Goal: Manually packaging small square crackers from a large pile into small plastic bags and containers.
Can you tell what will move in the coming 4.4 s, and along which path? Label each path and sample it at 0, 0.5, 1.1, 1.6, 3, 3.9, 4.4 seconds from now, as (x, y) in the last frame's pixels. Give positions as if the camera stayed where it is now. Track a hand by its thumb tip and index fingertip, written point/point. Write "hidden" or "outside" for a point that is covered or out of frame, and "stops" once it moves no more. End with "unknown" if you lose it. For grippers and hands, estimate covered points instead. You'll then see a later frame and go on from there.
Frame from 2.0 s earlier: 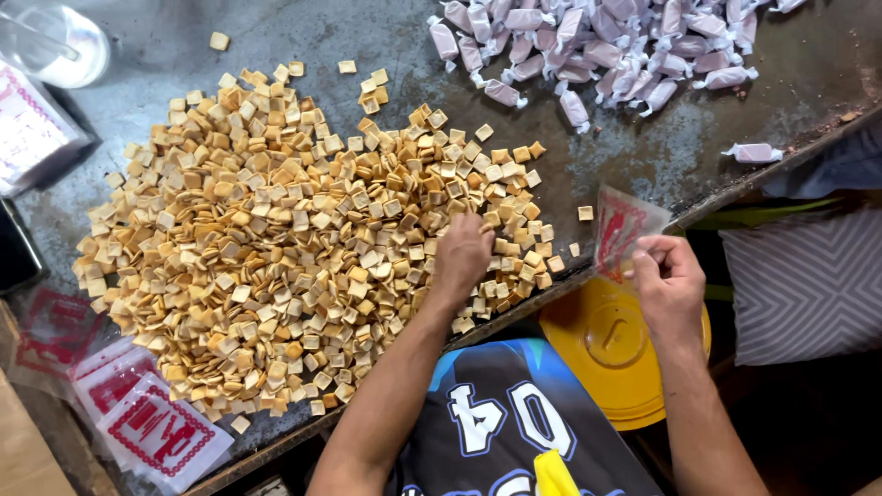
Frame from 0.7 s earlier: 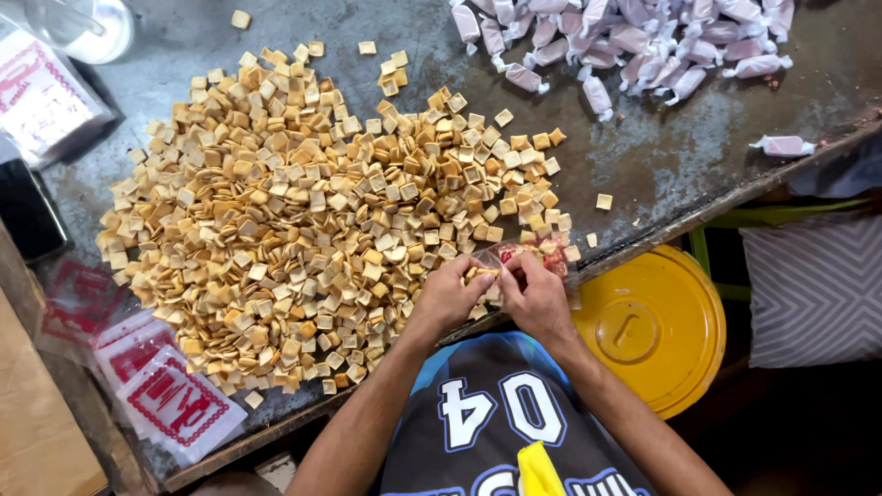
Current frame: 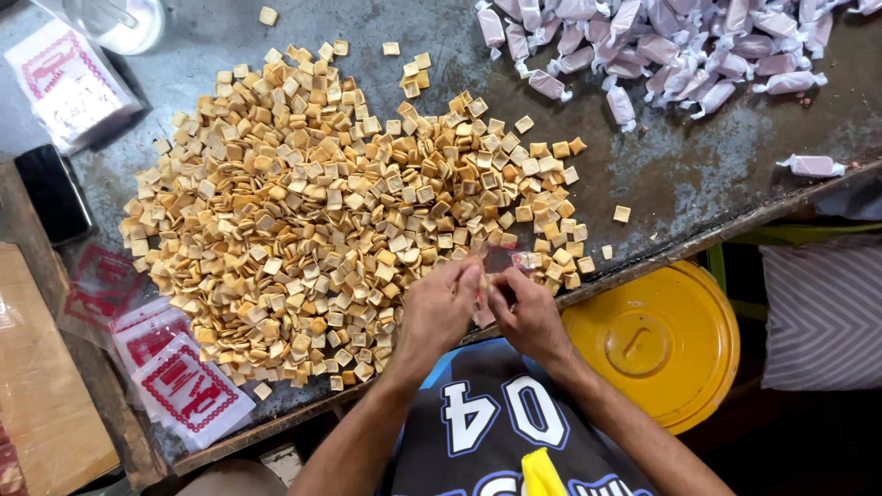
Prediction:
small clear plastic bag with red print: (499, 271) (511, 272) (601, 249) (651, 245) (623, 251) (633, 251) (620, 254)
left hand: (482, 273)/(479, 266) (426, 236)/(435, 239) (406, 272)/(405, 268) (426, 277)/(432, 273) (472, 273)/(471, 263) (553, 265)/(550, 259) (510, 251)/(520, 242)
right hand: (489, 285)/(491, 288) (533, 275)/(529, 271) (643, 244)/(641, 242) (687, 237)/(682, 231) (660, 246)/(656, 234) (669, 244)/(664, 233) (660, 244)/(655, 234)

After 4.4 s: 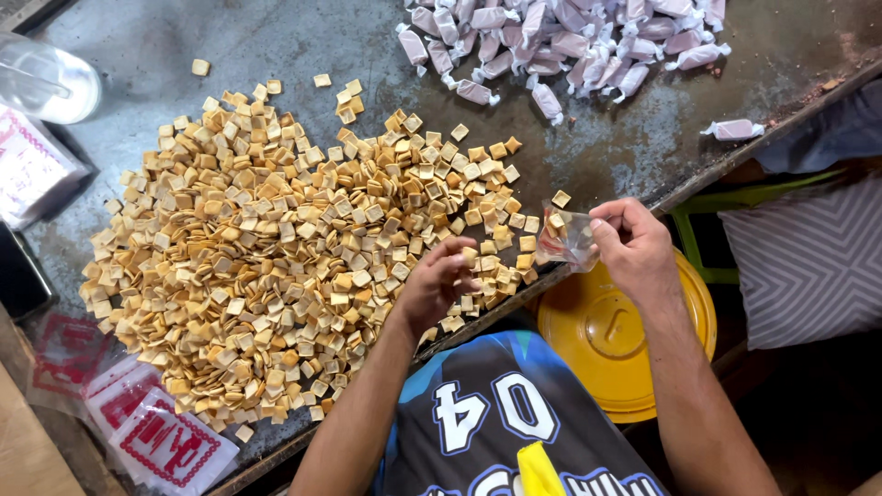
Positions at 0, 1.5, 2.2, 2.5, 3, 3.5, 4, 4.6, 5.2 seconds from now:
small clear plastic bag with red print: (566, 238) (561, 232) (564, 238) (564, 235) (577, 229) (584, 227) (526, 237) (601, 230) (587, 231)
left hand: (463, 252)/(473, 243) (442, 265)/(445, 257) (444, 259)/(444, 247) (457, 264)/(449, 258) (530, 269)/(540, 257) (542, 265)/(542, 262) (529, 260)/(522, 250) (527, 219)/(530, 214) (507, 201)/(509, 192)
right hand: (601, 223)/(594, 214) (589, 213)/(580, 204) (598, 223)/(590, 213) (598, 218)/(590, 208) (614, 215)/(608, 206) (617, 215)/(610, 206) (539, 238)/(535, 232) (640, 219)/(636, 213) (623, 220)/(618, 216)

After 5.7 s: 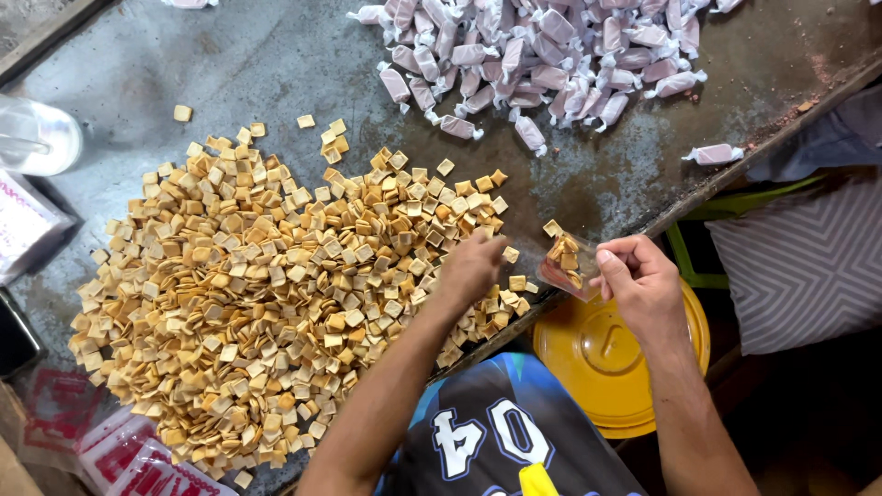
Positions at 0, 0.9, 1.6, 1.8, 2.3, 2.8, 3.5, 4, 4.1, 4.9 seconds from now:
small clear plastic bag with red print: (569, 266) (573, 271) (535, 287) (551, 290) (540, 286) (543, 287) (532, 306) (540, 280) (537, 281) (524, 291)
left hand: (506, 265)/(507, 253) (481, 251)/(485, 238) (465, 192)/(467, 188) (476, 208)/(471, 203) (446, 201)/(450, 194) (473, 231)/(461, 213) (529, 304)/(537, 284) (446, 221)/(446, 211) (453, 233)/(449, 217) (469, 259)/(468, 252)
right hand: (603, 254)/(597, 250) (606, 262)/(599, 255) (568, 277)/(560, 271) (582, 283)/(575, 277) (574, 278)/(565, 272) (576, 278)/(568, 272) (540, 275)/(532, 272) (574, 272)/(566, 266) (571, 275)/(562, 268) (557, 280)/(550, 272)

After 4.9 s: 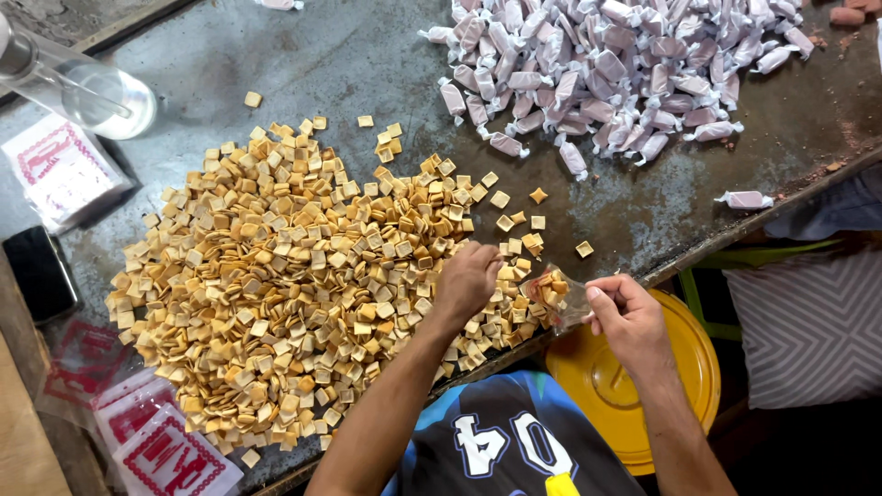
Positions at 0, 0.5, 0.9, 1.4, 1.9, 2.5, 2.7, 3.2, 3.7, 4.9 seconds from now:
small clear plastic bag with red print: (557, 298) (557, 297) (544, 299) (529, 306) (529, 313) (533, 310) (532, 312) (530, 317) (530, 325) (526, 312)
left hand: (502, 264)/(501, 258) (450, 234)/(436, 202) (373, 286)/(373, 274) (346, 282)/(351, 269) (402, 303)/(398, 299) (432, 318)/(425, 309) (438, 321)/(433, 311) (437, 286)/(433, 275) (417, 286)/(412, 276) (385, 272)/(377, 267)
right hand: (591, 291)/(584, 283) (593, 288)/(584, 282) (579, 290)/(571, 284) (565, 290)/(559, 282) (563, 298)/(557, 290) (565, 298)/(556, 290) (562, 296)/(554, 289) (563, 303)/(556, 296) (563, 314)/(557, 305) (559, 300)/(550, 294)

